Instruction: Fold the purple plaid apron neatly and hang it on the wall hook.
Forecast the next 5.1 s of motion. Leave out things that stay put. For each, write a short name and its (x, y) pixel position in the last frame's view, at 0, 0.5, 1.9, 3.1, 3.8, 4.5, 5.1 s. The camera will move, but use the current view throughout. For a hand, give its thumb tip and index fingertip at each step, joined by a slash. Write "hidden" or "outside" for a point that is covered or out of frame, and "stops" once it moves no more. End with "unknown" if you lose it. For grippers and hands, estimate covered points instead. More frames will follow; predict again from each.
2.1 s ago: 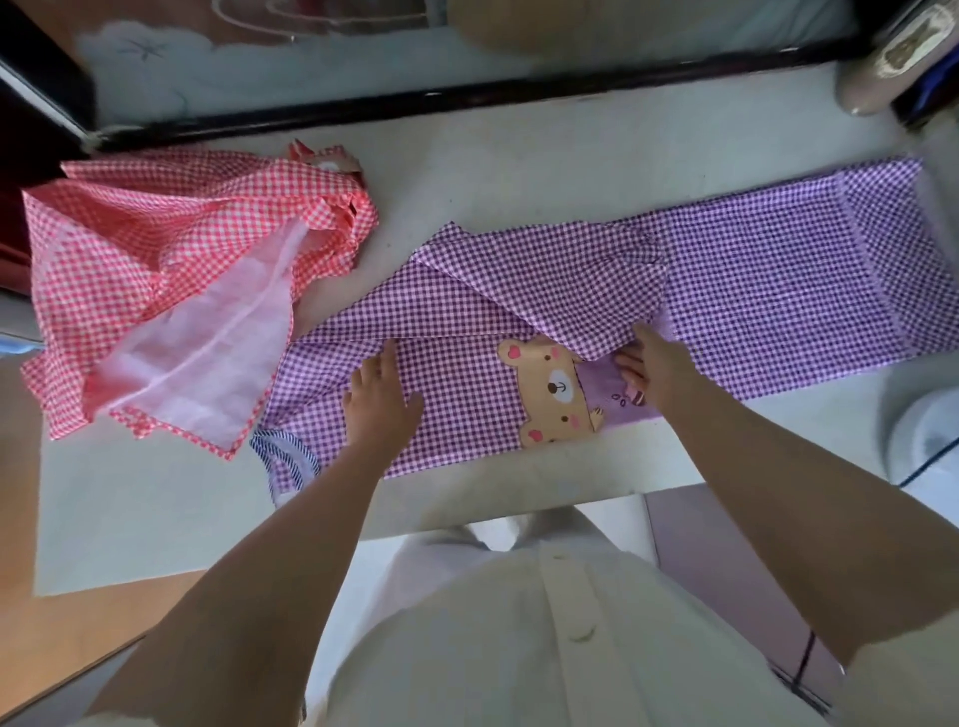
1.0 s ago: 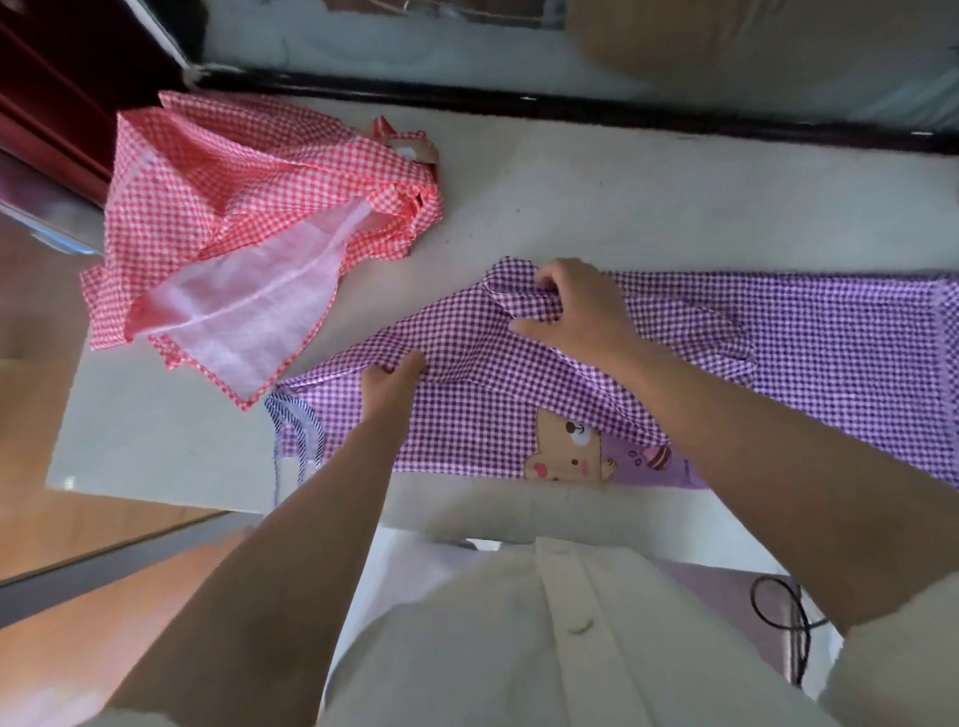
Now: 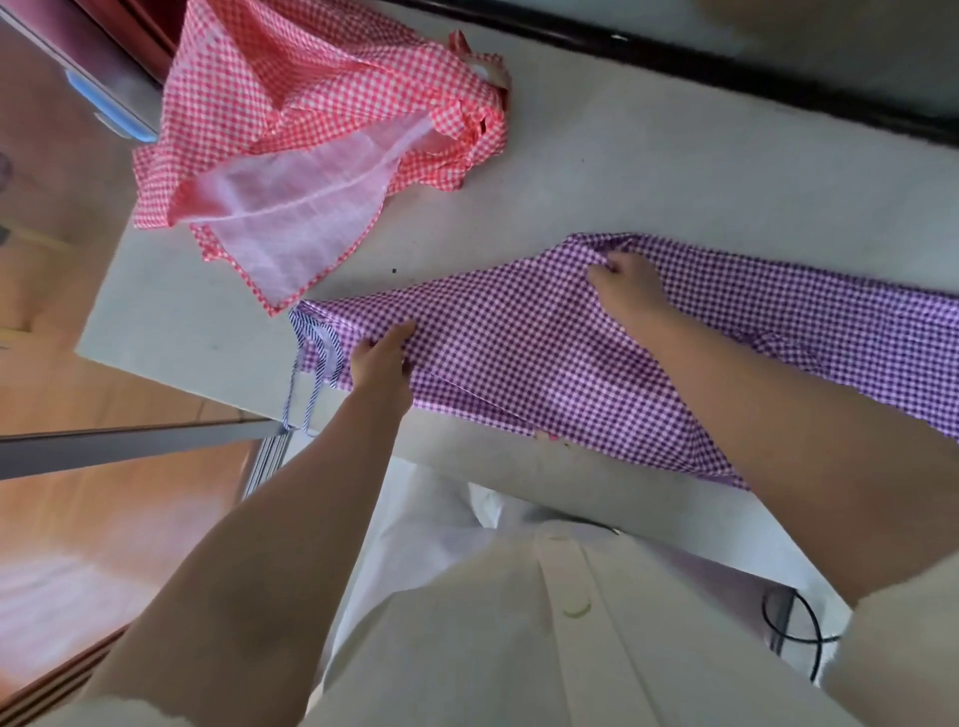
purple plaid apron: (629, 367) (618, 349) (733, 369) (756, 374) (733, 376) (654, 332) (640, 335)
left hand: (421, 330)/(404, 333) (386, 320)/(382, 295) (559, 348)/(559, 308) (549, 349)/(533, 308) (530, 381)/(512, 334) (475, 386)/(471, 313) (471, 367)/(470, 387)
right hand: (593, 275)/(601, 289) (576, 272)/(558, 262) (758, 371)/(759, 372) (861, 431)/(921, 434) (815, 474)/(866, 493) (571, 377)/(635, 352) (559, 369)/(587, 327)

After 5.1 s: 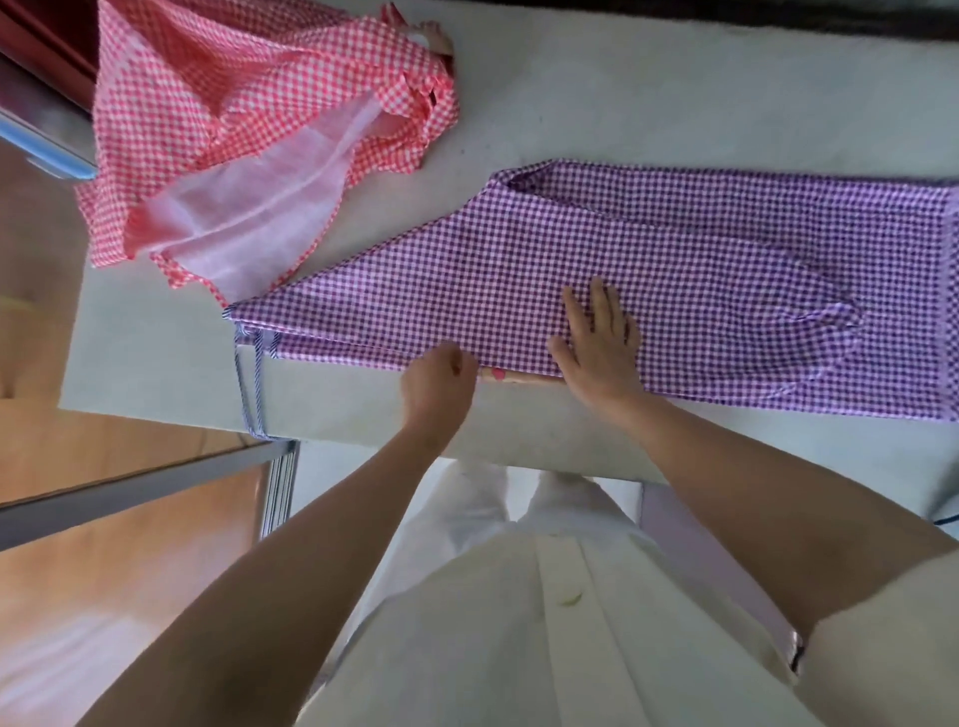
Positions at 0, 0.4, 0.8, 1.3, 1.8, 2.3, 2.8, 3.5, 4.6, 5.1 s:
purple plaid apron: (629, 285) (659, 284) (674, 283) (652, 288) (708, 286) (812, 297) (832, 298) (628, 251) stops
left hand: (466, 348)/(469, 368) (567, 347)/(532, 299) (547, 340)/(522, 309) (419, 340)/(421, 355) (464, 264)/(433, 237) (720, 347)/(700, 313) (694, 345)/(674, 294) (570, 334)/(546, 303) (603, 218)/(580, 200) (581, 317)/(587, 275)
right hand: (554, 335)/(574, 288) (709, 322)/(734, 282) (696, 323)/(723, 279) (565, 346)/(561, 296) (575, 322)/(575, 285) (759, 289)/(746, 293) (806, 330)/(845, 322) (665, 271)/(658, 259) (711, 223)/(698, 230) (708, 271)/(763, 217)

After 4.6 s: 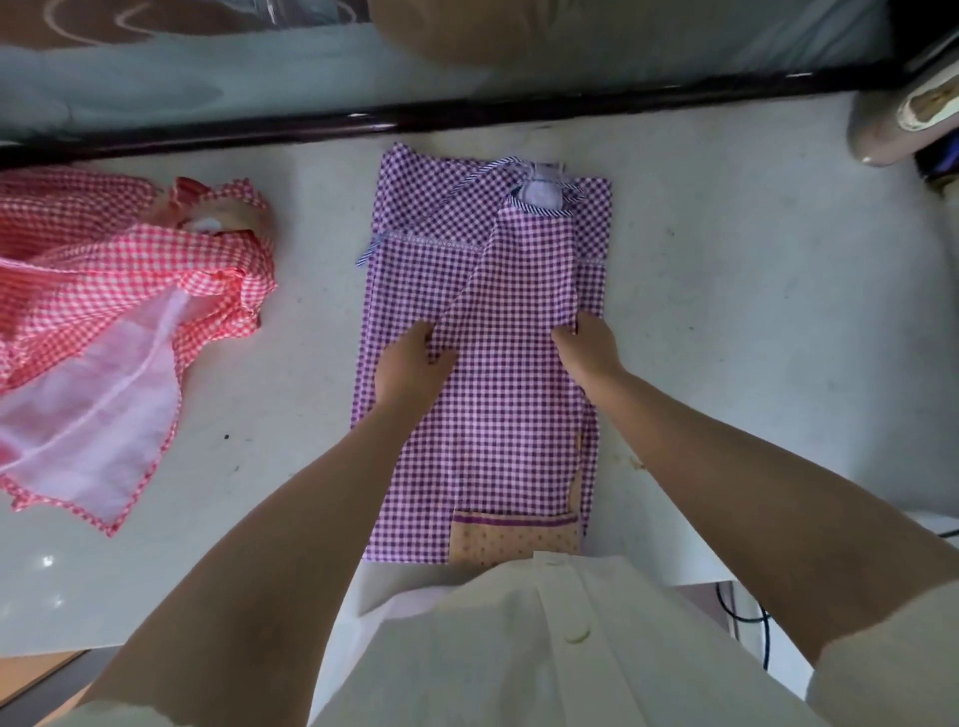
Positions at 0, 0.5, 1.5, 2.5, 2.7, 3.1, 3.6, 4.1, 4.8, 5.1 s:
purple plaid apron: (482, 360) (478, 376) (478, 390) (476, 351) (471, 353) (463, 349) (461, 337) stops
left hand: (451, 345)/(429, 324) (444, 455)/(442, 411) (400, 514)/(411, 502) (395, 408)/(387, 385) (432, 427)/(410, 392) (398, 409)/(386, 389) (387, 399)/(383, 392) (381, 373)/(370, 377) (424, 363)/(419, 326) (488, 362)/(467, 317)
right hand: (559, 324)/(553, 326) (559, 382)/(596, 324) (562, 539)/(566, 477) (595, 420)/(602, 400) (600, 383)/(604, 375) (571, 381)/(577, 359) (568, 375)/(571, 357) (573, 346)/(580, 335) (533, 333)/(536, 286) (512, 348)/(517, 300)

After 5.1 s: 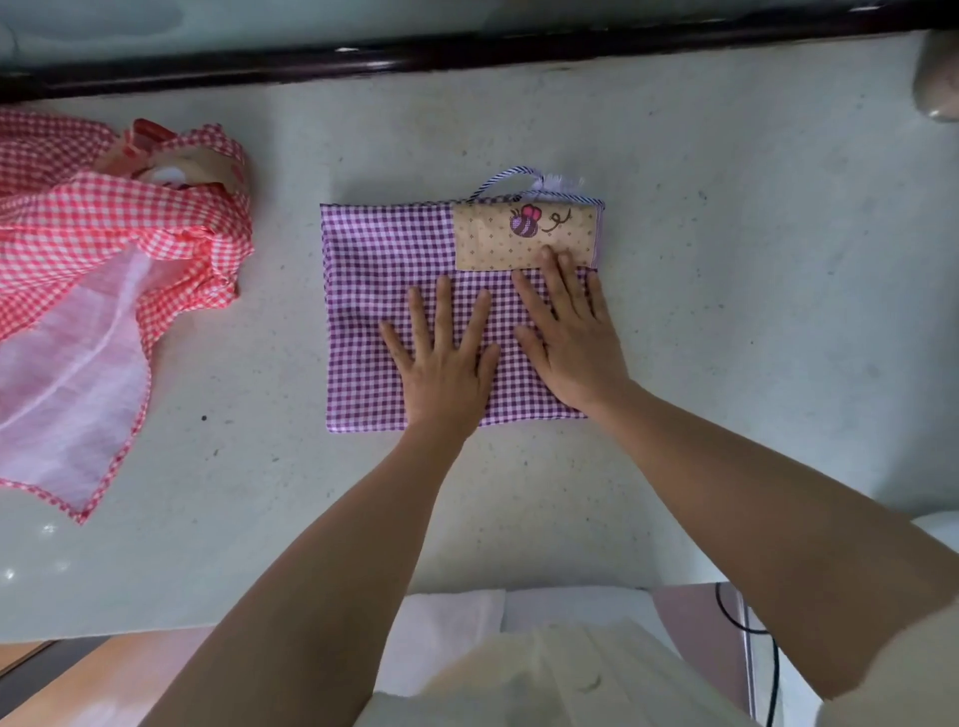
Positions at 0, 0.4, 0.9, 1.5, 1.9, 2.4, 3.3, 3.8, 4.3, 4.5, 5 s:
purple plaid apron: (462, 315) (435, 324) (407, 354) (412, 364) (413, 369) (412, 366) (461, 445) (450, 434) (463, 432) stops
left hand: (493, 341)/(470, 290) (455, 358)/(454, 318) (449, 393)/(447, 369) (489, 400)/(452, 347) (502, 401)/(468, 348) (504, 400)/(471, 352) (455, 369)/(448, 325) (472, 375)/(477, 335) (451, 411)/(438, 355) (404, 438)/(379, 380) (445, 516)/(462, 452)
right hand: (519, 326)/(526, 271) (474, 369)/(510, 329) (523, 344)/(557, 327) (686, 319)/(670, 316) (538, 375)/(563, 371) (718, 290)/(711, 298) (528, 367)/(535, 344) (518, 334)/(529, 324) (529, 427)/(536, 367) (526, 418)/(530, 357) (565, 455)/(541, 430)

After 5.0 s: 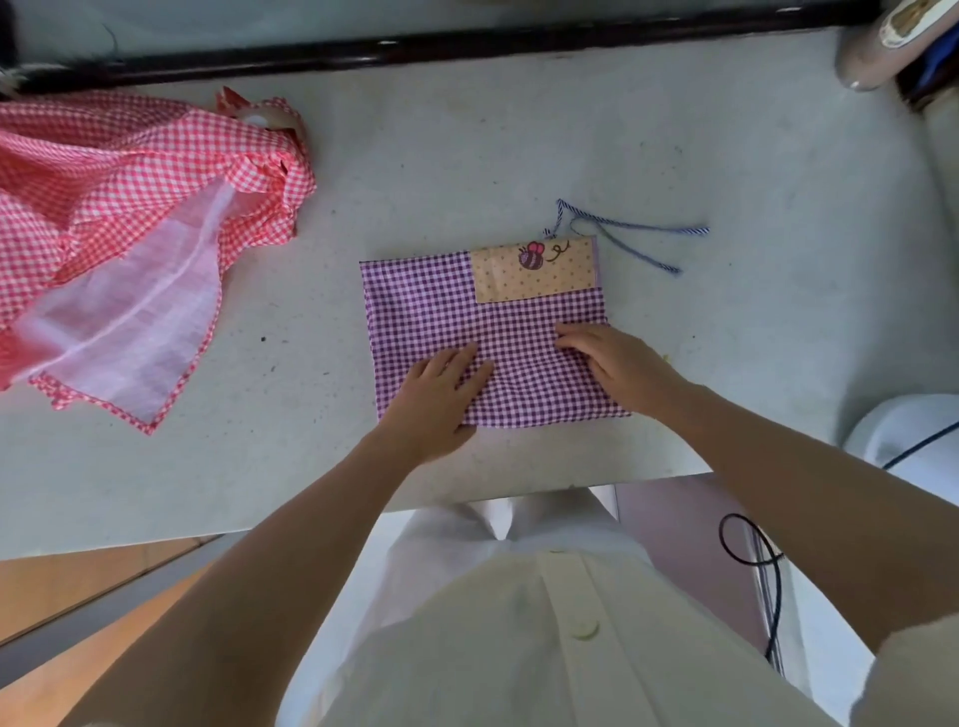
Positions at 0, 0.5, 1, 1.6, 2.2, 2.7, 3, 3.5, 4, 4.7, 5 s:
purple plaid apron: (491, 337) (492, 309) (483, 307) (475, 312) (478, 308) (467, 299) (474, 311) (491, 313) (506, 319) (498, 114) (486, 247)
left hand: (479, 415)/(492, 358) (440, 296)/(443, 318) (390, 326)/(387, 342) (450, 305)/(437, 265) (497, 301)/(475, 260) (441, 305)/(400, 285) (467, 295)/(442, 279) (475, 302)/(440, 293) (498, 287)/(485, 307) (474, 207)/(472, 178) (486, 311)/(476, 291)
right hand: (581, 355)/(559, 339) (597, 313)/(602, 328) (581, 285)/(583, 299) (578, 270)/(586, 305) (501, 292)/(505, 253) (505, 272)/(497, 229) (505, 278)/(480, 235) (552, 293)/(577, 292) (519, 299)/(515, 299) (519, 169)/(527, 183) (519, 287)/(523, 294)

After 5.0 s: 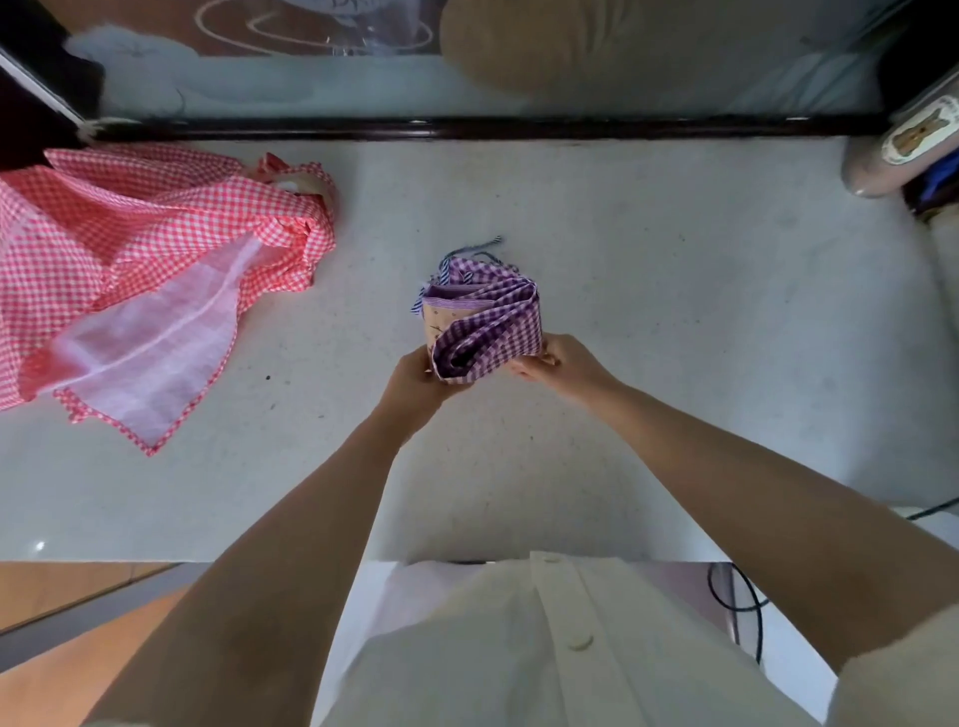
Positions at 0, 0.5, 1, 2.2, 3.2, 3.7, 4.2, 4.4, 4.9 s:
purple plaid apron: (481, 318) (482, 336) (477, 345) (434, 373) (435, 374) (434, 376) (437, 359) (452, 377) (443, 385)
left hand: (474, 378)/(468, 357) (471, 361)/(463, 373) (462, 357)/(439, 370) (455, 397)/(450, 373) (479, 410)/(477, 379) (479, 410)/(476, 375) (474, 357)/(463, 326) (445, 371)/(436, 328) (441, 425)/(434, 383)
right hand: (508, 358)/(513, 364) (510, 345)/(512, 378) (502, 342)/(517, 377) (472, 419)/(474, 437) (589, 293)/(600, 275) (505, 335)/(507, 339) (517, 319)/(502, 302) (480, 381)/(466, 366) (478, 393)/(469, 374)

